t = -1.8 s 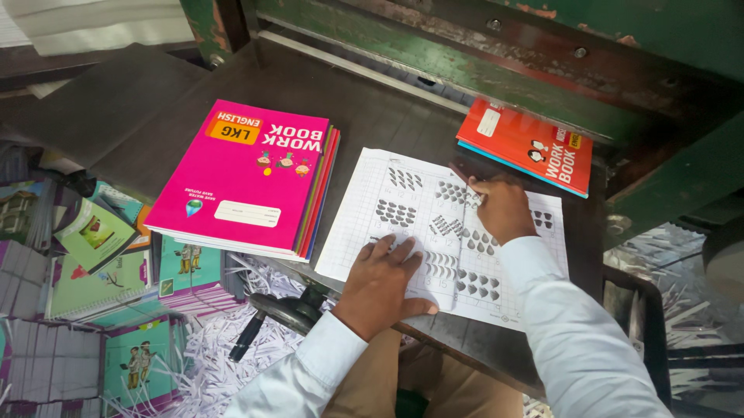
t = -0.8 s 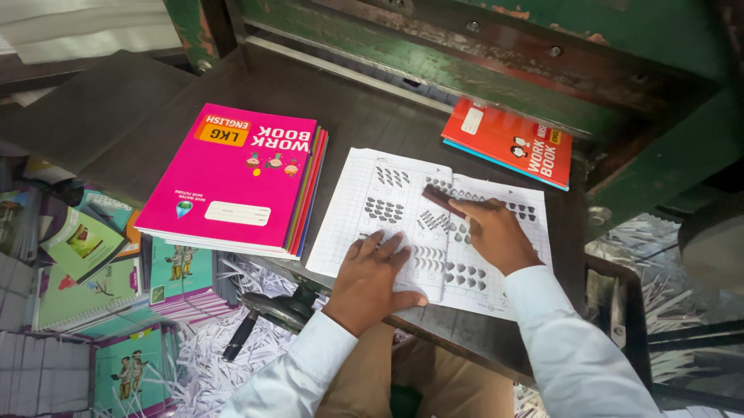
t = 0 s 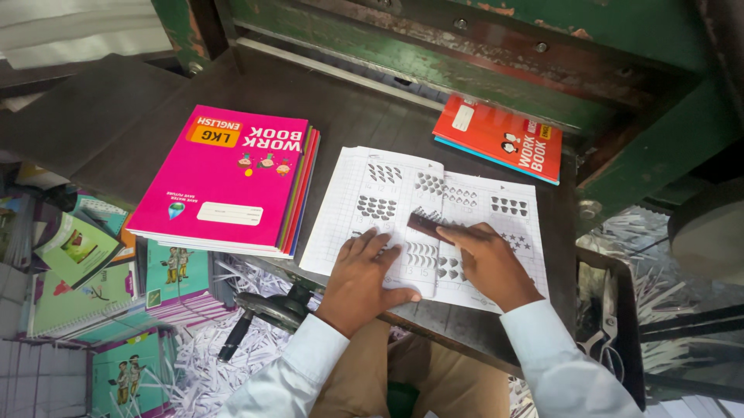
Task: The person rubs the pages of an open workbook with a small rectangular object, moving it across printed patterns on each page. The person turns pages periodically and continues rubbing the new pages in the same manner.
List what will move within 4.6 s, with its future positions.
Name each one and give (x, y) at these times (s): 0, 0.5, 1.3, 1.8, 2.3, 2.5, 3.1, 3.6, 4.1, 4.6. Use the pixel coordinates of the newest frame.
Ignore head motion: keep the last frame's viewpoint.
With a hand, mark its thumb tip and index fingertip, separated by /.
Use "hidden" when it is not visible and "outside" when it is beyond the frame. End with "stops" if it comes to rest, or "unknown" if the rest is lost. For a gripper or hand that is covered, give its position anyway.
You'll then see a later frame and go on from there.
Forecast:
dark brown flat rectangular bar: (441, 232) (437, 251) (438, 296) (441, 293) (443, 251) (440, 251) (440, 261) (440, 281) (444, 288) (474, 279)
left hand: (416, 297)/(396, 249) (415, 297)/(393, 249) (416, 294)/(391, 248) (415, 293)/(391, 246) (417, 293)/(390, 246) (418, 292)/(390, 246) (416, 293)/(391, 245) (412, 292)/(392, 245) (397, 292)/(394, 245) (411, 283)/(397, 243)
right hand: (463, 248)/(441, 228) (462, 269)/(438, 248) (470, 302)/(444, 283) (437, 307)/(445, 282) (457, 268)/(440, 243) (447, 268)/(437, 248) (454, 270)/(439, 257) (462, 292)/(439, 275) (461, 297)/(445, 283) (485, 291)/(471, 274)

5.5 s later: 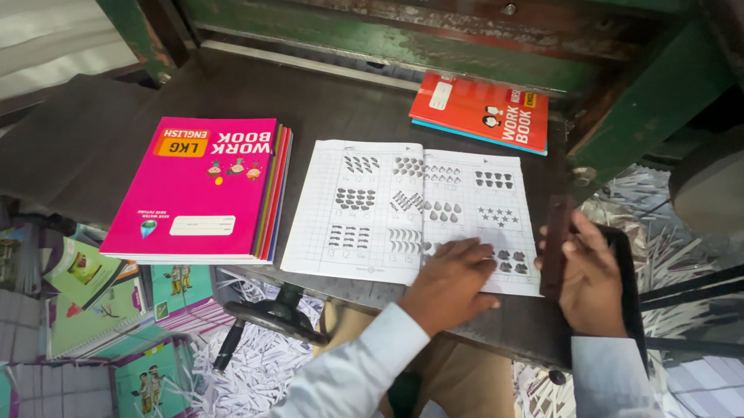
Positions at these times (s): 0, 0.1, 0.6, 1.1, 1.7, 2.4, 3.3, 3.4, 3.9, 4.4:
dark brown flat rectangular bar: (555, 246) (568, 245) (595, 238) (600, 238) (586, 238) (548, 247) (541, 249) (538, 249) (534, 247) (529, 245)
left hand: (493, 306)/(491, 268) (504, 306)/(503, 269) (521, 274)/(511, 273) (515, 269)/(510, 270) (505, 249)/(494, 246) (388, 215)/(398, 179) (335, 251)/(343, 223) (334, 252)/(344, 225) (339, 257)/(349, 246) (384, 272)/(355, 229)
right hand: (571, 246)/(573, 211) (585, 245)/(583, 210) (609, 241)/(608, 208) (618, 242)/(617, 211) (606, 238)/(601, 211) (555, 246)/(548, 224) (543, 263)/(540, 228) (542, 263)/(539, 228) (534, 261)/(535, 227) (524, 264)/(528, 229)

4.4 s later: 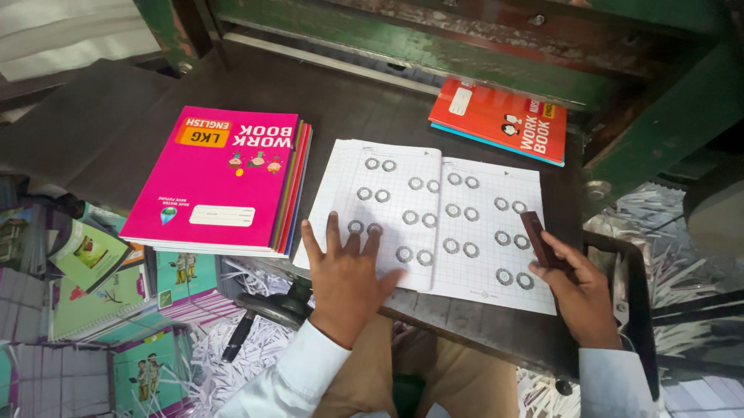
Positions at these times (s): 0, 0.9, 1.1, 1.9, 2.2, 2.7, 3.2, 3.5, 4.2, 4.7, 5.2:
dark brown flat rectangular bar: (544, 253) (487, 231) (452, 234) (427, 236) (427, 238) (429, 222) (432, 201) (434, 189) (437, 169) stops
left hand: (400, 272)/(373, 228) (409, 298)/(389, 242) (408, 301)/(390, 249) (407, 300)/(405, 248) stops
right hand: (539, 272)/(543, 237) (493, 254)/(492, 216) (458, 254)/(448, 220) (443, 247)/(426, 232) (447, 254)/(428, 237) (447, 240)/(427, 223) (445, 212)/(430, 201) (448, 197)/(433, 189) (450, 178)/(437, 168) (450, 171)/(438, 160) (445, 172)/(436, 166)

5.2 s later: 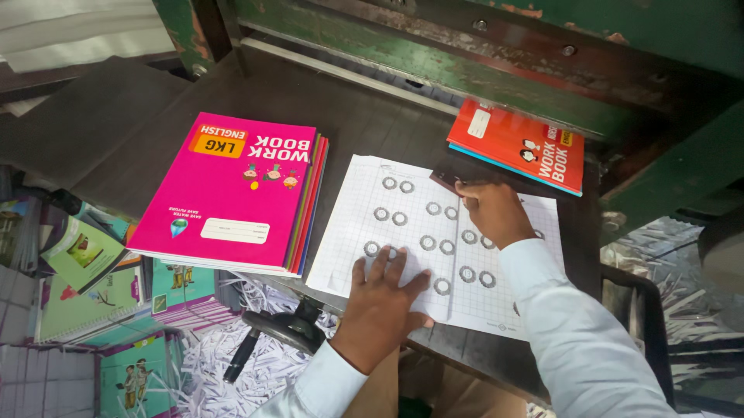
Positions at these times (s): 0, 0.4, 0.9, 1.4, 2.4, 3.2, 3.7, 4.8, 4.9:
dark brown flat rectangular bar: (457, 189) (456, 200) (455, 212) (456, 231) (452, 272) (451, 301) (451, 312) (568, 276) (570, 276)
left hand: (429, 325)/(427, 274) (429, 321)/(427, 274) (432, 318)/(406, 253) (435, 320)/(401, 245) (434, 317)/(399, 244) (432, 317)/(399, 241) (433, 320)/(397, 241) (522, 354)/(520, 304) (539, 361)/(539, 317)
right hand: (468, 194)/(458, 187) (468, 210)/(455, 190) (469, 224)/(455, 207) (472, 241)/(453, 226) (469, 284)/(450, 267) (471, 315)/(449, 295) (475, 322)/(453, 305) (584, 284)/(581, 255) (585, 283)/(582, 254)

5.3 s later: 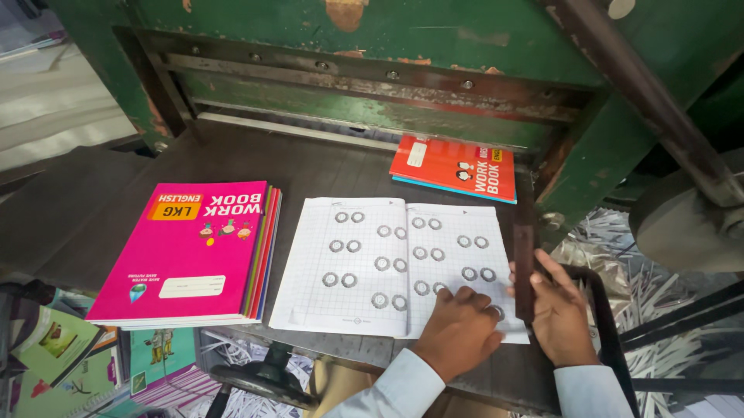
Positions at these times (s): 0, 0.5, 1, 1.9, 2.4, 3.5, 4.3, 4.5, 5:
dark brown flat rectangular bar: (524, 274) (572, 266) (572, 265) (540, 271) (530, 271) (505, 263) (443, 255) stops
left hand: (497, 339)/(490, 325) (490, 322)/(484, 325) (494, 322)/(483, 323) (446, 280)/(433, 271) (377, 261)/(374, 244) (343, 284)/(350, 257) (341, 260)/(341, 259) (334, 260)/(332, 259) (323, 261)/(332, 252)
right hand: (537, 277)/(535, 251) (586, 273)/(578, 254) (585, 273)/(577, 253) (554, 276)/(547, 253) (543, 277)/(540, 251) (513, 264)/(513, 246) (447, 255)/(453, 235) (445, 255)/(451, 235) (448, 257)/(450, 240)

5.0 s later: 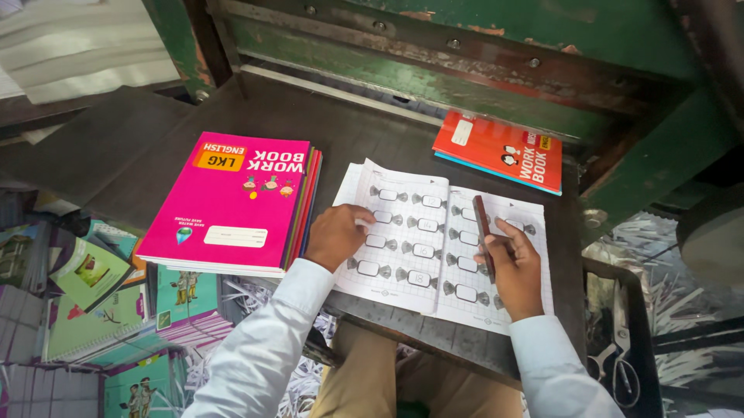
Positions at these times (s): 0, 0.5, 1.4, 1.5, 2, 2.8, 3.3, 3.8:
dark brown flat rectangular bar: (485, 238) (464, 243) (448, 248) (447, 247) (446, 241) (446, 209) (447, 198) (447, 187)
left hand: (363, 229)/(372, 221) (359, 228)/(373, 222) (416, 279)/(384, 230) (415, 281)/(395, 224) stops
right hand: (490, 241)/(494, 224) (466, 255)/(464, 240) (461, 267)/(448, 253) (461, 263)/(446, 253) (459, 255)/(444, 246) (458, 222)/(445, 215) (453, 206)/(446, 206) (454, 194)/(448, 190)

